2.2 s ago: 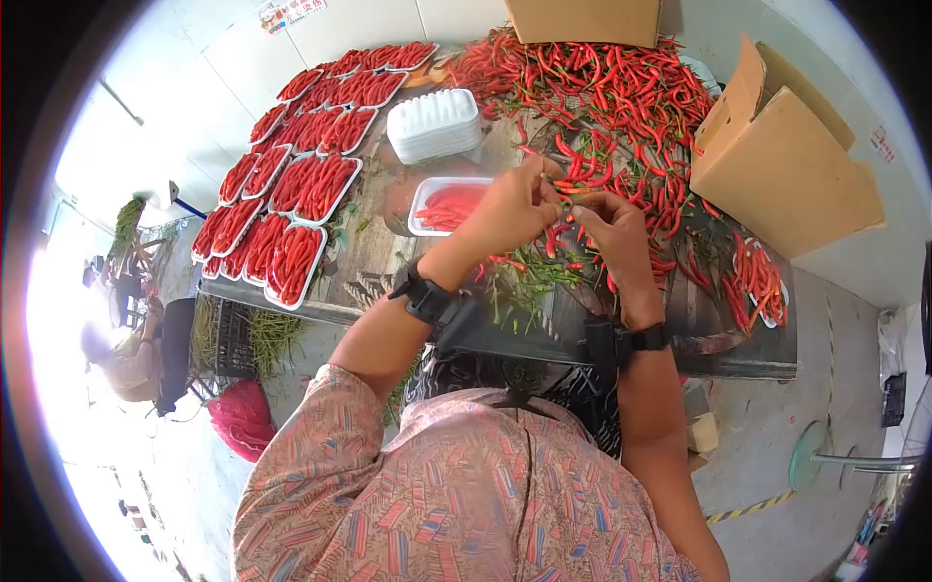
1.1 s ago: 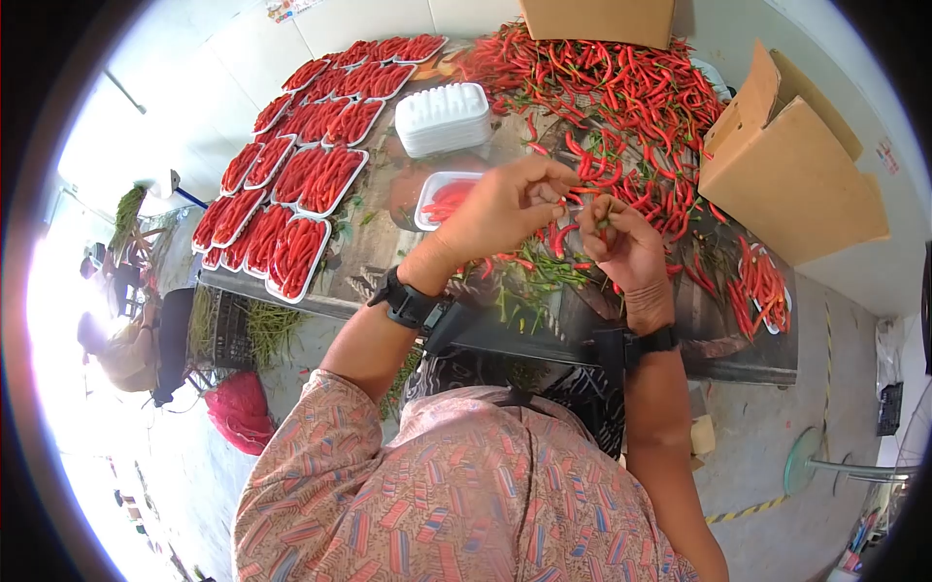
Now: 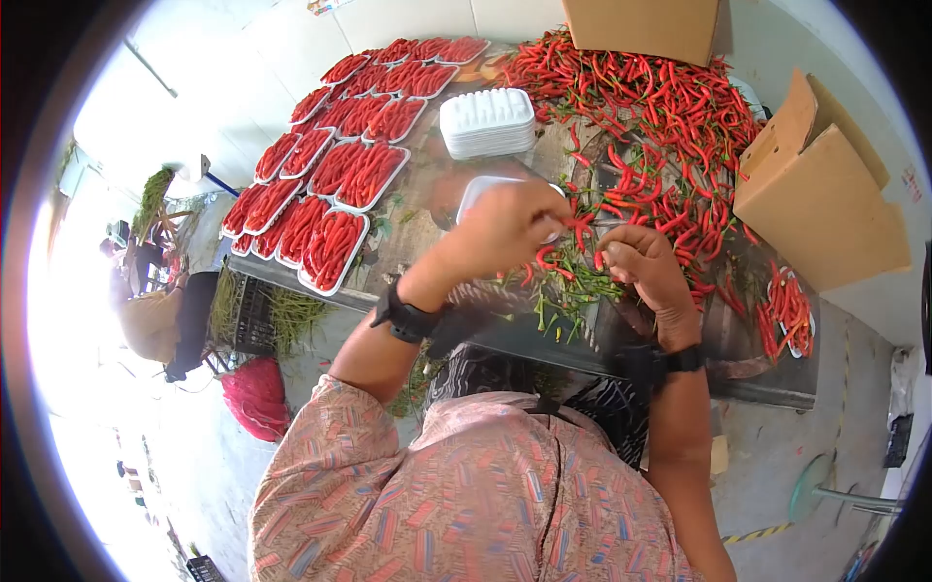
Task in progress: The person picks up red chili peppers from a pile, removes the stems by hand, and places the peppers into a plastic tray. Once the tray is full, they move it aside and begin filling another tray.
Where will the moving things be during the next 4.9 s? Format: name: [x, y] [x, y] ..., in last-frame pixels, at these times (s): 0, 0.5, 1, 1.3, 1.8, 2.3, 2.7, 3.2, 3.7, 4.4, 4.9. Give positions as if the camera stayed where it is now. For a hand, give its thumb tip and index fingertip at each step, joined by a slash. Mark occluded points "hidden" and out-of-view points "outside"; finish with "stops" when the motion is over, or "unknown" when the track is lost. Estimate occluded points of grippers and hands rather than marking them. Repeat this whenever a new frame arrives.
red chili pepper: [543, 205] [494, 194] hidden hidden hidden hidden hidden hidden hidden hidden hidden
left hand: [556, 238]/[566, 229] [490, 195]/[493, 191] [489, 203]/[492, 200] [492, 202]/[498, 200] [597, 247]/[600, 235] [601, 238]/[602, 229] [610, 213]/[602, 203] [608, 211]/[608, 200] [592, 205]/[601, 199] [592, 215]/[602, 208] [588, 211]/[603, 206]
right hand: [607, 248]/[600, 249] [611, 241]/[600, 241] [611, 239]/[599, 242] [618, 234]/[606, 236] [641, 220]/[632, 219] [644, 217]/[634, 216] [622, 227]/[619, 220] [639, 221]/[632, 216] [642, 217]/[629, 226] [638, 222]/[632, 224] [627, 222]/[619, 221]

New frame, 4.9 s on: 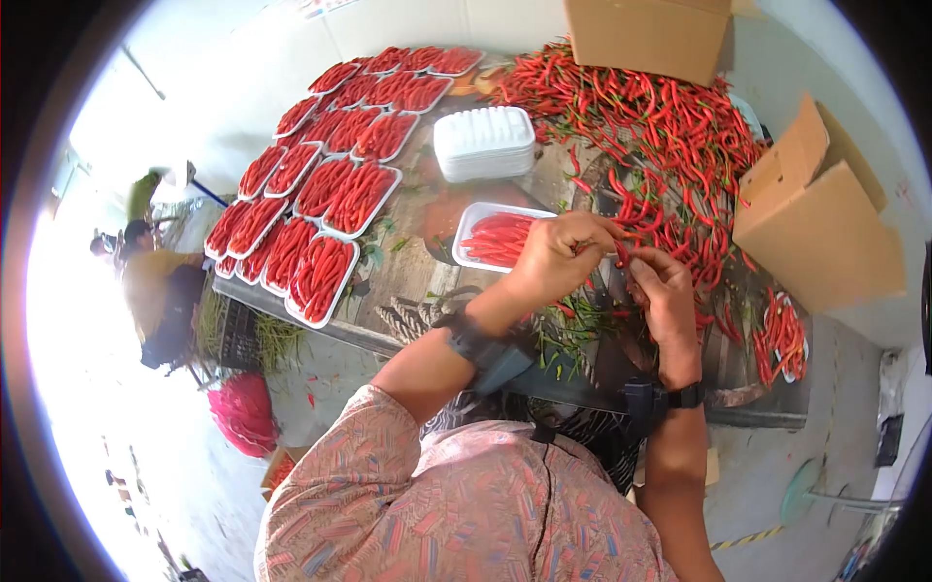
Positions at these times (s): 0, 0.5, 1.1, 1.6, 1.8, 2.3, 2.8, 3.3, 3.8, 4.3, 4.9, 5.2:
red chili pepper: [620, 249] [559, 222] [520, 224] [525, 225] [525, 225] hidden hidden hidden hidden hidden hidden hidden
red chili pepper: hidden hidden hidden hidden hidden hidden hidden [589, 245] [587, 264] [583, 243] [560, 237] [513, 211]
left hand: [593, 248]/[610, 245] [534, 211]/[539, 204] [498, 218]/[501, 212] [505, 229]/[504, 227] [506, 230]/[505, 227] [516, 221]/[514, 215] [535, 228]/[535, 223] [583, 250]/[587, 241] [583, 274]/[579, 267] [575, 247]/[579, 236] [549, 246]/[559, 228] [500, 213]/[499, 199]
right hand: [632, 259]/[623, 256] [591, 253]/[591, 244] [545, 246]/[548, 232] [545, 241]/[545, 234] [547, 244]/[545, 238] [635, 264]/[643, 260] [594, 272]/[602, 264] [592, 269]/[598, 260] [604, 265]/[603, 261] [632, 268]/[615, 273] [590, 221]/[589, 240] [577, 224]/[563, 237]

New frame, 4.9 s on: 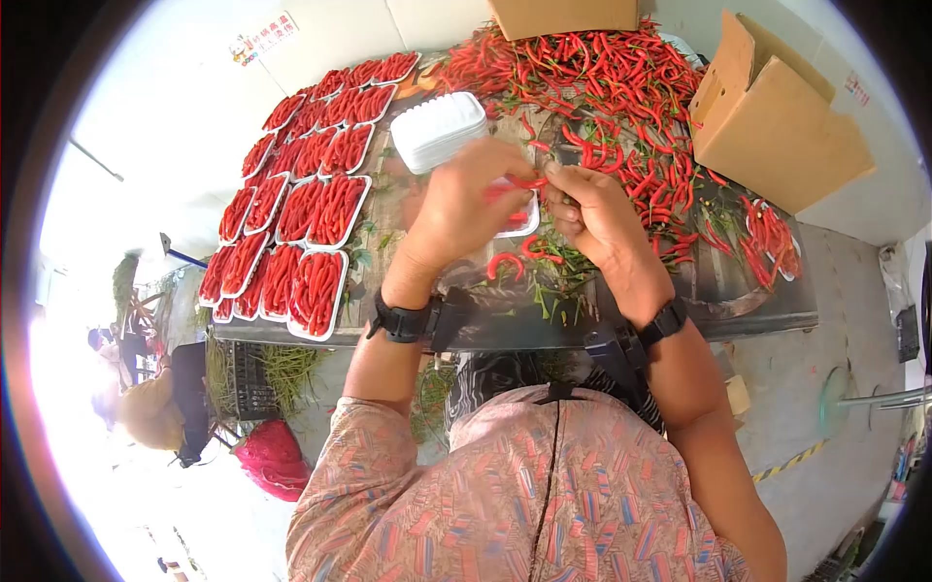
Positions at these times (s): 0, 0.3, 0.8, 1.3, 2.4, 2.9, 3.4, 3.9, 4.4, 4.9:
red chili pepper: [527, 183] [479, 175] [474, 187] hidden hidden hidden hidden hidden hidden hidden
left hand: [519, 194]/[523, 174] [468, 180]/[464, 168] [454, 187]/[450, 183] [461, 193]/[458, 190] [462, 202]/[469, 196] [459, 194]/[462, 187] [543, 225]/[536, 218] [576, 248]/[578, 238] [571, 281]/[577, 272] [517, 269]/[515, 262]
right hand: [550, 163]/[555, 181] [541, 173]/[531, 188] [520, 191]/[519, 184] [514, 206]/[514, 198] [511, 206]/[510, 199] [583, 148]/[535, 176] [591, 171]/[550, 186] [591, 222]/[568, 208] [608, 236]/[597, 218] [624, 244]/[604, 232]

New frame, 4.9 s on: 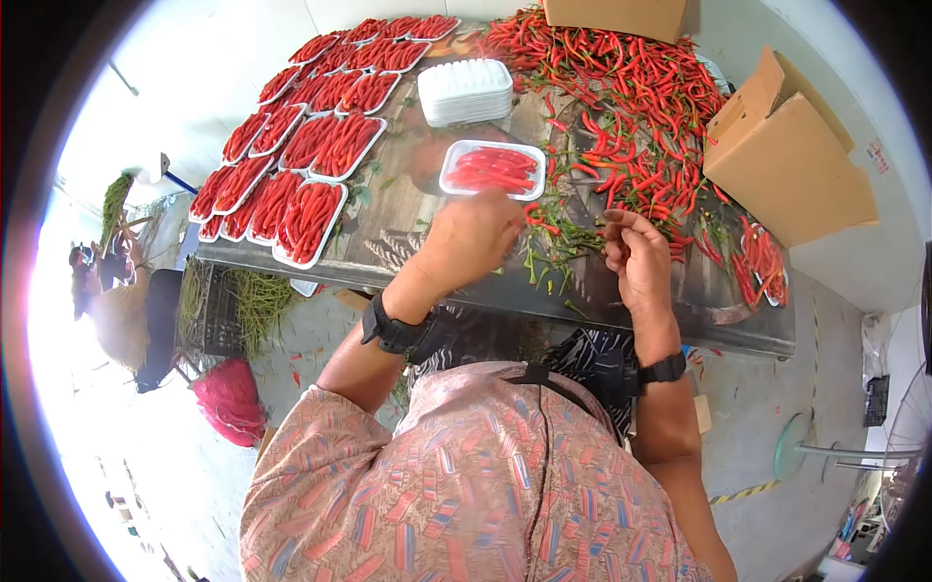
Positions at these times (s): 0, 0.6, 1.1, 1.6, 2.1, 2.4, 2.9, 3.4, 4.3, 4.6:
bunch of red chili peppers: hidden hidden hidden [650, 253] [651, 250] [651, 248] [653, 252] [645, 253] [673, 273] [665, 274]
left hand: [517, 227]/[515, 221] [537, 223]/[538, 215] [599, 187]/[596, 184] [611, 191]/[616, 186] [630, 206]/[624, 200] [634, 200]/[627, 193] [633, 208]/[626, 206] [653, 220]/[645, 220] [610, 210]/[618, 203] [630, 211]/[625, 206]
right hand: [623, 229]/[606, 213] [625, 236]/[615, 223] [638, 231]/[626, 220] [668, 227]/[649, 217] [665, 226]/[647, 219] [671, 228]/[653, 225] [673, 227]/[656, 229] [658, 232]/[645, 231] [688, 238]/[674, 245] [675, 237]/[660, 235]

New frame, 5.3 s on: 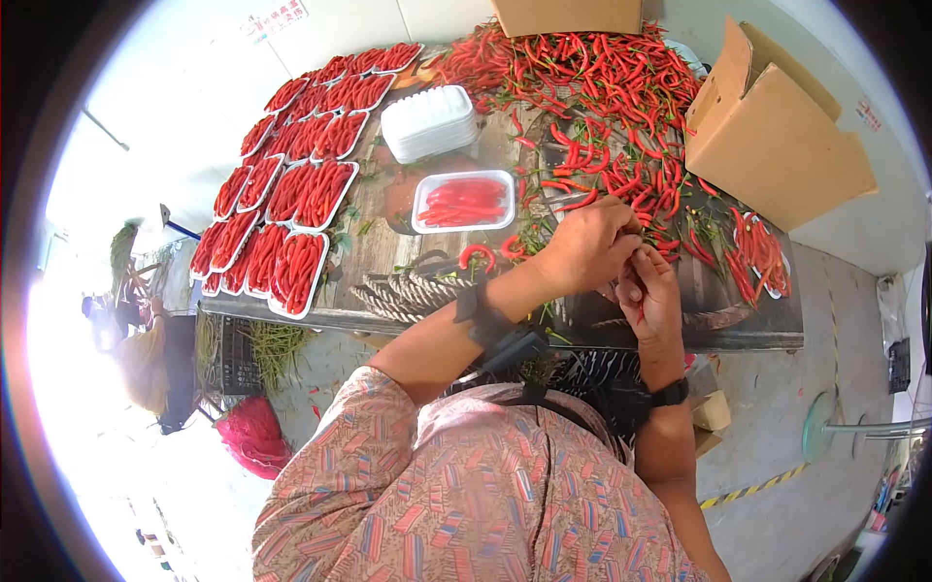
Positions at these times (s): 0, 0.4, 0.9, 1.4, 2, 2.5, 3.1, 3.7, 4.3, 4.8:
bunch of red chili peppers: [631, 274] [644, 289] [645, 289] [643, 291] [637, 272] [639, 278] [647, 286] [635, 273] [635, 281] [646, 284]
left hand: [633, 241]/[630, 231] [608, 214]/[601, 213] [541, 179]/[521, 175] [559, 206]/[560, 201] [610, 259]/[606, 249] [610, 287]/[610, 280] [530, 177]/[525, 161] [618, 242]/[628, 222] [621, 262]/[634, 243] [569, 181]/[567, 176]

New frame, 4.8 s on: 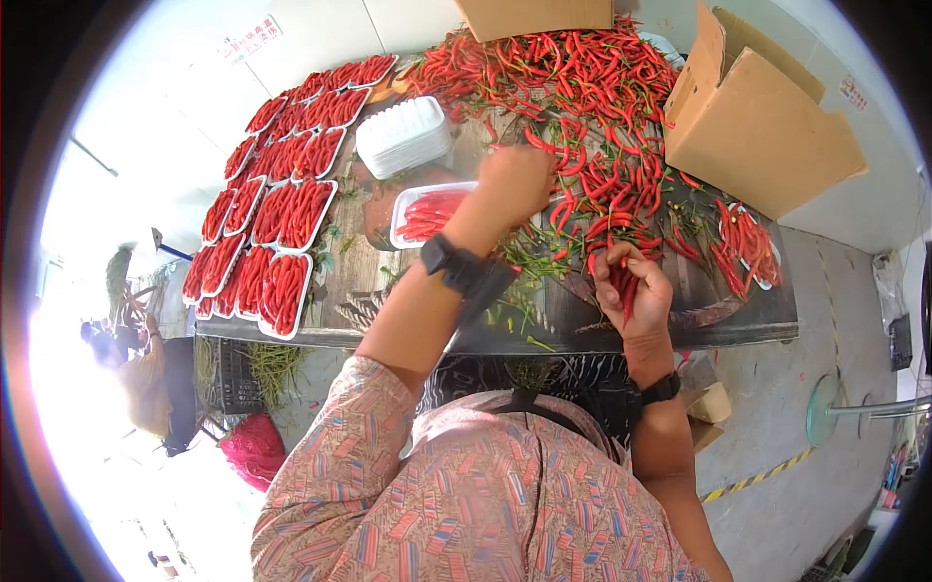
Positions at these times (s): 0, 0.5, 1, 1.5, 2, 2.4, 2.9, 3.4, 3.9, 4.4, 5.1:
bunch of red chili peppers: [626, 287] [622, 290] [608, 280] [613, 287] [606, 284] [633, 286] [639, 283] [627, 294] [638, 280] [770, 258] [697, 168]
left hand: [544, 185]/[542, 180] [547, 199]/[546, 196] [588, 239]/[595, 231] [588, 257]/[590, 246] [589, 257]/[579, 275] [573, 204]/[568, 194] [551, 203]/[555, 194] [581, 213]/[576, 208] [605, 255]/[604, 245] [599, 242]/[599, 233] [594, 240]/[590, 235]
right hand: [633, 259]/[618, 261] [623, 255]/[609, 261] [612, 253]/[603, 239] [596, 267]/[593, 260] [578, 286]/[578, 278] [643, 260]/[622, 253] [651, 246]/[636, 254] [630, 249]/[623, 246] [622, 248]/[622, 248] [770, 240]/[770, 245] [732, 120]/[698, 136]

